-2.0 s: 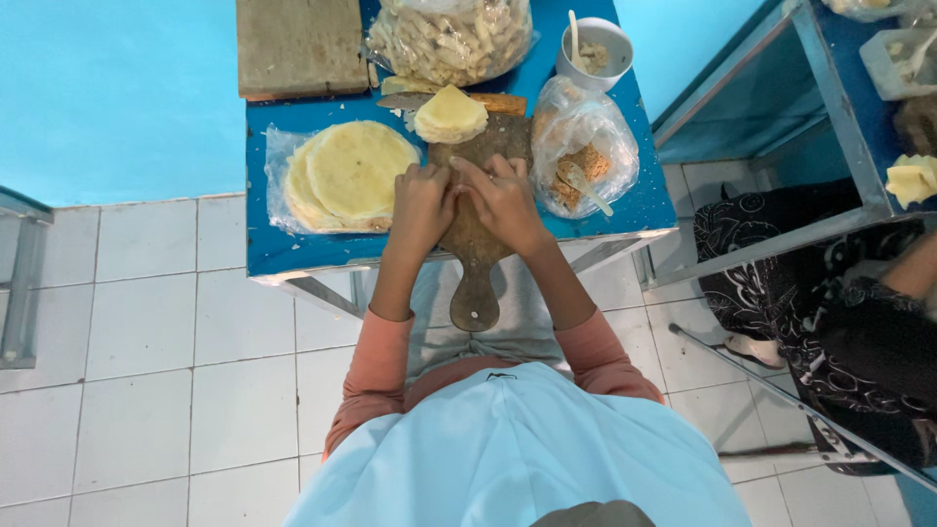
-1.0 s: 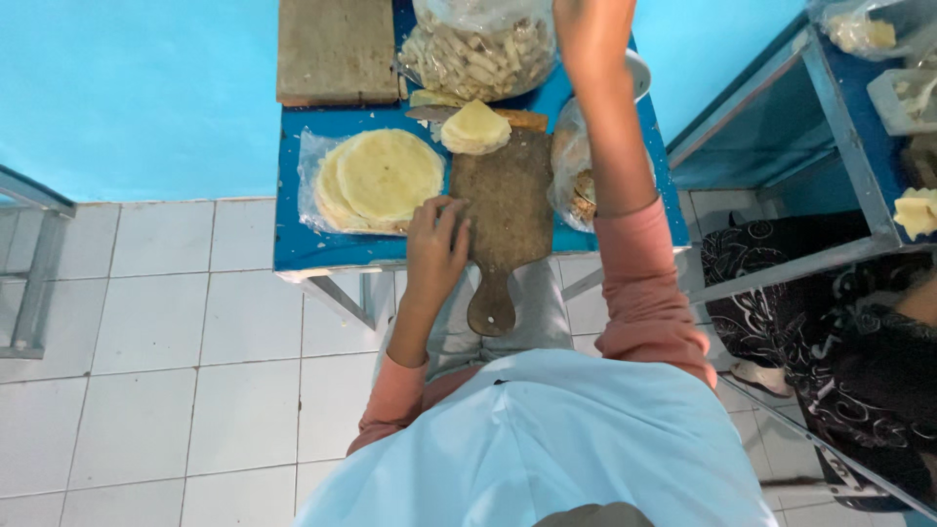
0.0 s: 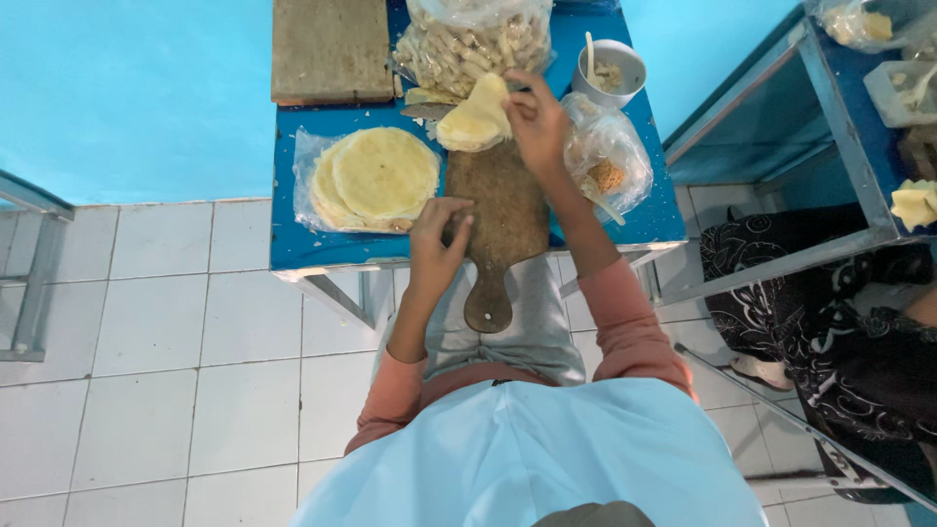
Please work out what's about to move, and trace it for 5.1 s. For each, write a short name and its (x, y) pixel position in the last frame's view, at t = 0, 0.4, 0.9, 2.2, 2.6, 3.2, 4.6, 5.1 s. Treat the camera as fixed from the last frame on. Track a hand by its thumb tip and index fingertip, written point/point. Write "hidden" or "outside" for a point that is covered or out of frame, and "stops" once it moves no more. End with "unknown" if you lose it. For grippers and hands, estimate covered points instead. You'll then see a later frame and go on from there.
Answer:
small bunch of yellow wrapper wedges: (482, 107) (466, 188) (482, 205) (479, 212) (474, 226) (467, 225) (473, 224) (475, 225)
thin pale wrapper wedge: hidden hidden hidden hidden (501, 220) (500, 220) (503, 165) (503, 165)
left hand: (467, 219)/(466, 203) (472, 211)/(467, 193) (486, 236)/(479, 219) (471, 229)/(472, 215) (463, 224)/(469, 232) (453, 223)/(457, 222) (470, 234)/(469, 231) (471, 239)/(471, 228)
right hand: (501, 102)/(509, 70) (480, 219)/(498, 177) (490, 233)/(519, 191) (482, 240)/(496, 218) (512, 225)/(531, 196) (523, 218)/(524, 204) (487, 240)/(501, 205) (496, 236)/(510, 198)

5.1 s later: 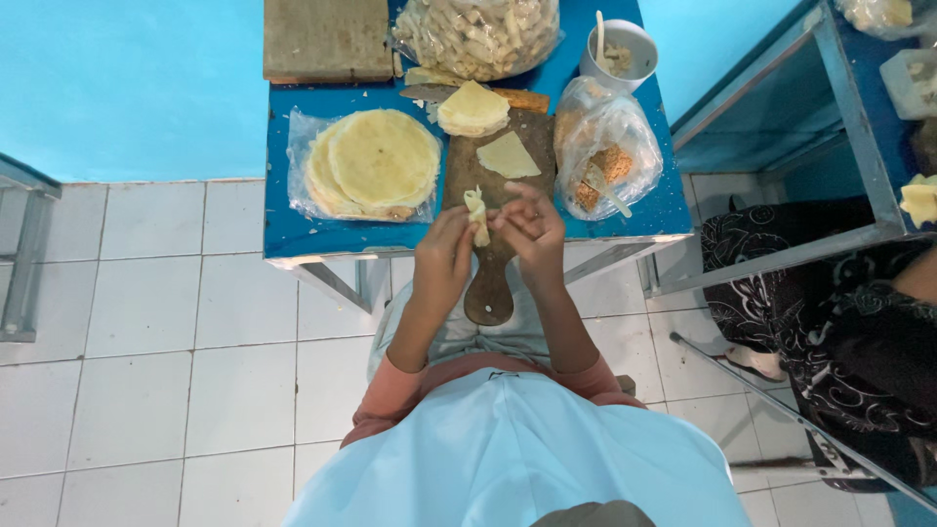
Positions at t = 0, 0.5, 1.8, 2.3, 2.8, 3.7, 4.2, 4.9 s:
small bunch of yellow wrapper wedges: (476, 212) (480, 214) (437, 210) (474, 220) (454, 218) (439, 217) (469, 222) (475, 224)
thin pale wrapper wedge: hidden (499, 213) (505, 172) stops
thin pale wrapper wedge: hidden hidden hidden hidden (522, 213) (499, 187) stops
left hand: (471, 227)/(472, 215) (468, 222)/(464, 217) (421, 214)/(423, 225) (466, 225)/(465, 217) (441, 221)/(434, 220) (434, 221)/(427, 210) (462, 228)/(463, 232) (489, 235)/(476, 222)
right hand: (496, 223)/(511, 185) (516, 214)/(525, 186) (524, 188)/(528, 154) (488, 229)/(502, 195) (549, 199)/(556, 179) (506, 209)/(509, 181) (479, 243)/(496, 213) (494, 234)/(511, 198)

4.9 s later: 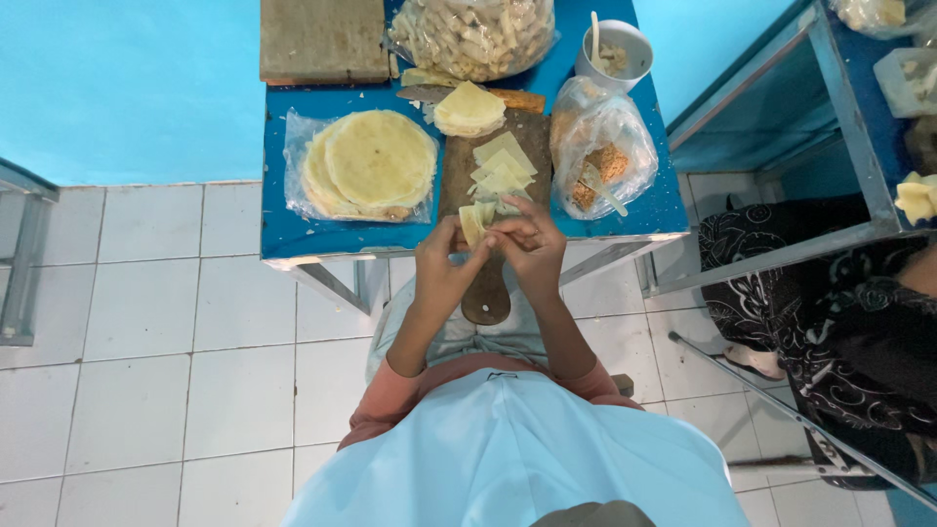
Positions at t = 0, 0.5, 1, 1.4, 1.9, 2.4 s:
small bunch of yellow wrapper wedges: (473, 224) (455, 215) (433, 212) (444, 214) (445, 216) (478, 225)
left hand: (486, 236)/(474, 222) (438, 220)/(441, 217) (415, 216)/(417, 222) (428, 217)/(434, 220) (429, 219)/(435, 216) (472, 235)/(472, 225)
right hand: (491, 234)/(508, 198) (527, 213)/(539, 186) (501, 218)/(497, 198) (496, 226)/(498, 201) (521, 214)/(534, 183) (484, 242)/(504, 208)

